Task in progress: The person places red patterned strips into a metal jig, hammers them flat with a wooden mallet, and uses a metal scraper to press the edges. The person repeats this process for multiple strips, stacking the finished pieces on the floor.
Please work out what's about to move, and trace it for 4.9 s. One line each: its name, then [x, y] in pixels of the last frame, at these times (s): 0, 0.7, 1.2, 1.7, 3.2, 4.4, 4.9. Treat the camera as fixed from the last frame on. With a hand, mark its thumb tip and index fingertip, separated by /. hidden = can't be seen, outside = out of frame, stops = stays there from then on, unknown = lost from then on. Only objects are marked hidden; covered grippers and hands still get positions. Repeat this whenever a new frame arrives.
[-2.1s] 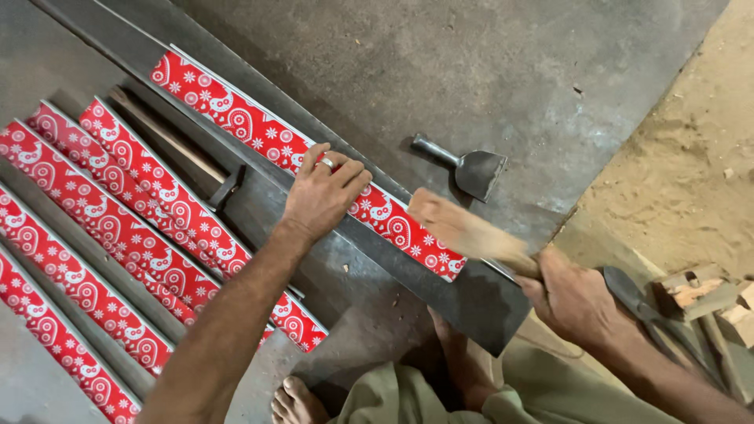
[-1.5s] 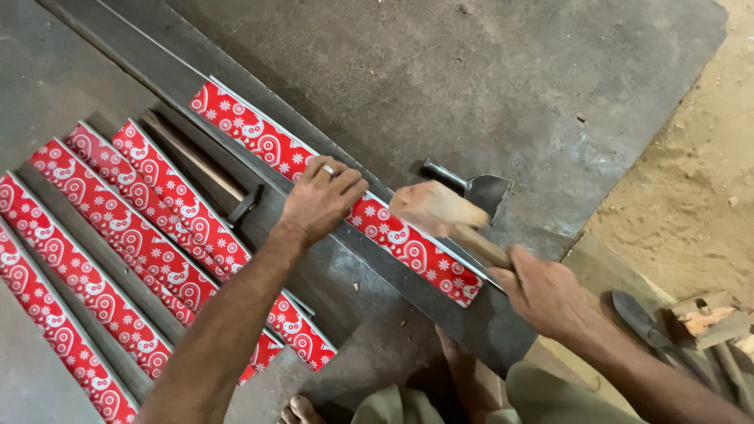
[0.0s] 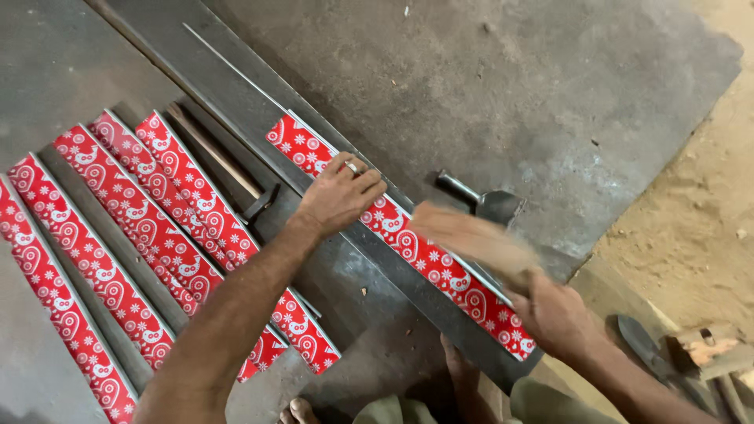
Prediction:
red patterned metal strip with wire edge: [398, 233] [404, 239] [408, 242] [402, 232] [394, 225] [357, 211] [315, 200]
wooden mallet: [483, 247] [437, 212] [440, 171] [344, 144] [286, 120] [525, 249] [542, 345]
left hand: [369, 195]/[378, 184] [340, 169]/[350, 160] [321, 148]/[326, 139] [308, 128]/[304, 113] [282, 125]/[261, 83] [276, 169]/[246, 156] [244, 155]/[230, 133]
right hand: [517, 289]/[529, 277] [494, 266]/[509, 267] [467, 241]/[480, 227] [439, 214]/[453, 207] [407, 178]/[424, 174] [542, 303]/[550, 292] [581, 357]/[580, 325]

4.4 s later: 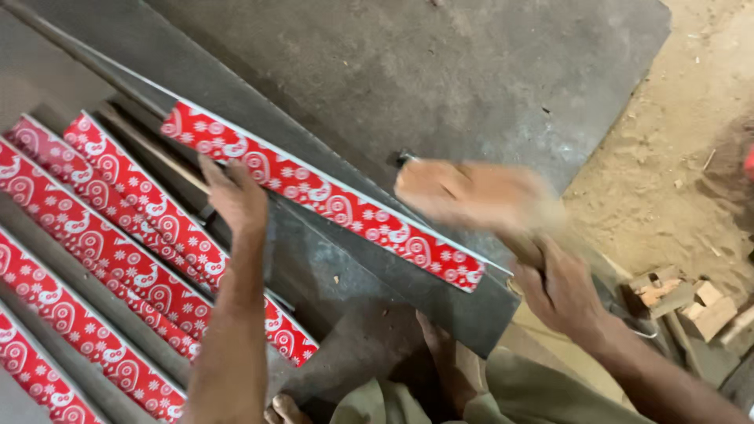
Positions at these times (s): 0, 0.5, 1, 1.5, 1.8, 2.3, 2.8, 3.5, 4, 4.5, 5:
red patterned metal strip with wire edge: [323, 196] [278, 189] [306, 205] [395, 260] [384, 251] [375, 247] [387, 252] [383, 252] [389, 258] [374, 252] [346, 237]
wooden mallet: [485, 206] [512, 300] [581, 183] [600, 171] stops
wide-bladed metal scraper: [446, 178] [446, 178] [446, 178] [433, 175] [421, 168] [293, 129] [299, 137] [342, 171] [372, 196] [381, 197] [390, 204]
left hand: [232, 161]/[197, 150] [194, 148]/[175, 127] [174, 108]/[152, 85] [258, 140]/[249, 146] [243, 141]/[257, 147] [232, 147]/[254, 150] [231, 147]/[260, 151] [229, 145]/[253, 149] [237, 143]/[252, 148] [289, 185]/[267, 178] [257, 163]/[231, 155]
right hand: [509, 261]/[516, 251] [550, 308]/[546, 279] [550, 218]/[567, 203] [409, 179]/[420, 165] [407, 160]/[415, 149] [273, 84]/[288, 98] [272, 101]/[291, 117] [319, 152]/[337, 165] [349, 178]/[366, 189] [357, 176]/[377, 188] [367, 178]/[383, 190]

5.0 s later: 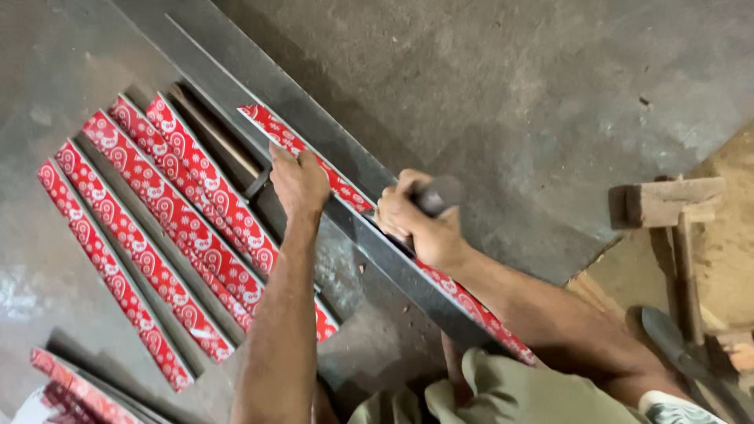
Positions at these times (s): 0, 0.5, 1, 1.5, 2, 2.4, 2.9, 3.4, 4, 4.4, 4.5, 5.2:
red patterned metal strip with wire edge: [383, 230] [365, 214] [358, 204] [326, 180] [305, 160] [290, 151] [294, 145] [289, 146] [293, 149] [309, 159] [314, 160] [347, 185]
wide-bladed metal scraper: [415, 214] [430, 218] [431, 216] [414, 203] [434, 199] [446, 222] [437, 222] [449, 232] [451, 229] [462, 233] [448, 228] [446, 228]
left hand: [301, 150]/[280, 139] [283, 135]/[267, 122] [348, 197]/[329, 179] [312, 164]/[289, 149] [291, 146]/[274, 139] [281, 142]/[265, 135] [287, 135]/[256, 131] [281, 135]/[249, 126] [285, 137]/[257, 131] [300, 145]/[265, 137] [306, 147]/[268, 138] [339, 171]/[302, 153]
right hand: [386, 190]/[404, 203] [389, 208]/[408, 216] [402, 197]/[422, 210] [388, 193]/[410, 205] [406, 194]/[428, 205] [413, 215]/[432, 225] [403, 222]/[426, 234] [408, 224]/[431, 234] [416, 228]/[435, 236] [423, 224]/[443, 232] [425, 223]/[444, 231] [418, 220]/[435, 227]

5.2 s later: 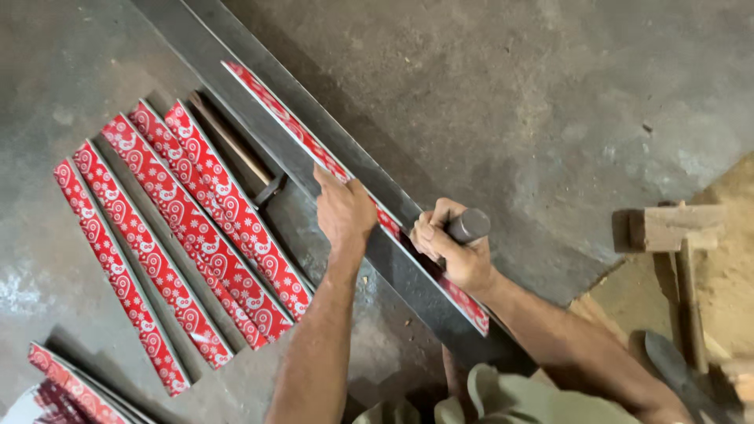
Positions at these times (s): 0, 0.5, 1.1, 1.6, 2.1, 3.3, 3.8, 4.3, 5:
red patterned metal strip with wire edge: [357, 194] [362, 199] [392, 235] [405, 248] [421, 261] [421, 272] [426, 270] [428, 279] [425, 263]
wide-bladed metal scraper: [454, 238] [456, 243] [465, 246] [463, 261] [468, 257] [408, 200] [375, 163] [566, 198] [566, 198]
left hand: [351, 180]/[315, 162] [334, 158]/[290, 145] [344, 180]/[307, 159] [363, 201]/[325, 180] [340, 176]/[313, 161] [318, 160]/[342, 165] [320, 173]/[326, 163] [332, 171]/[306, 131] [360, 219]/[344, 168]
right hand: [427, 229]/[444, 237] [425, 234]/[444, 244] [442, 244]/[456, 251] [441, 256]/[460, 264] [439, 253]/[456, 261] [371, 180]/[392, 192] [343, 149]/[365, 162] [466, 288]/[484, 236] [534, 324]/[552, 311]

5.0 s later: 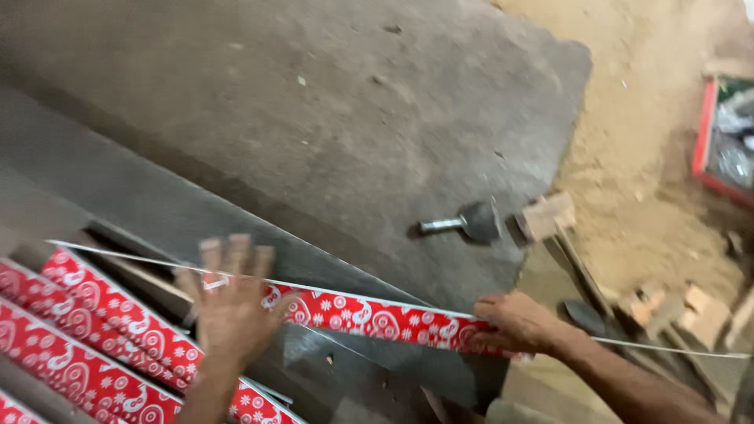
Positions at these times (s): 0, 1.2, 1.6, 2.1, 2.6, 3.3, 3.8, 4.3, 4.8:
red patterned metal strip with wire edge: [371, 318] [361, 274] [354, 268] [352, 268] [353, 269] [351, 265] [356, 268] [359, 267] [350, 264]
wooden mallet: [557, 233] [557, 232] [569, 349] [586, 397] [594, 346] [480, 327] [450, 252] [447, 249] [384, 267]
left hand: [298, 299]/[269, 256] [404, 302]/[397, 289] [399, 297]/[393, 289] [396, 293]/[389, 287] [392, 289]/[387, 282] [383, 279]/[383, 251] [378, 275]/[378, 247] [473, 337]/[457, 324] [463, 332]/[456, 322]
right hand: [479, 334]/[487, 317] [568, 268]/[585, 258] [606, 397]/[623, 394] [591, 400]/[599, 393] [589, 379]/[585, 365] [527, 346]/[542, 337] [477, 298]/[494, 291] [476, 296]/[488, 292] [433, 292]/[451, 284]

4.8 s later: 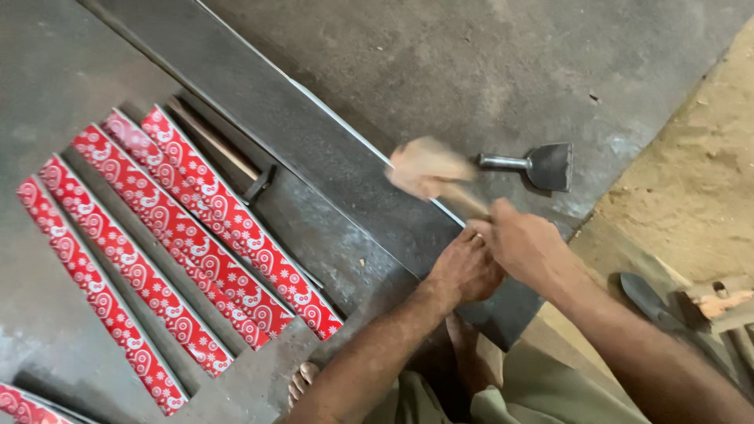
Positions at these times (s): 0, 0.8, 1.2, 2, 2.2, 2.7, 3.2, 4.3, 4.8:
red patterned metal strip with wire edge: [406, 179] [407, 172] [415, 178] [402, 166] [401, 168] [423, 160] [386, 200] [362, 183] [348, 174]
wooden mallet: [442, 179] [485, 174] [432, 82] outside [298, 51] [547, 147] [463, 142] [350, 112] [444, 202]
left hand: [505, 269]/[500, 259] [452, 214]/[430, 201] [444, 203]/[410, 188] [448, 206]/[413, 192] [447, 208]/[411, 191] [461, 176]/[429, 141] [413, 207]/[395, 146] [325, 158]/[274, 104] [321, 159]/[266, 104]
right hand: [485, 218]/[506, 215] [505, 219]/[519, 223] [447, 151]/[449, 146] [368, 63]/[386, 72] [353, 68]/[374, 76] [520, 225]/[548, 217] [480, 200]/[490, 185] [398, 156]/[391, 125] [502, 255]/[493, 223]

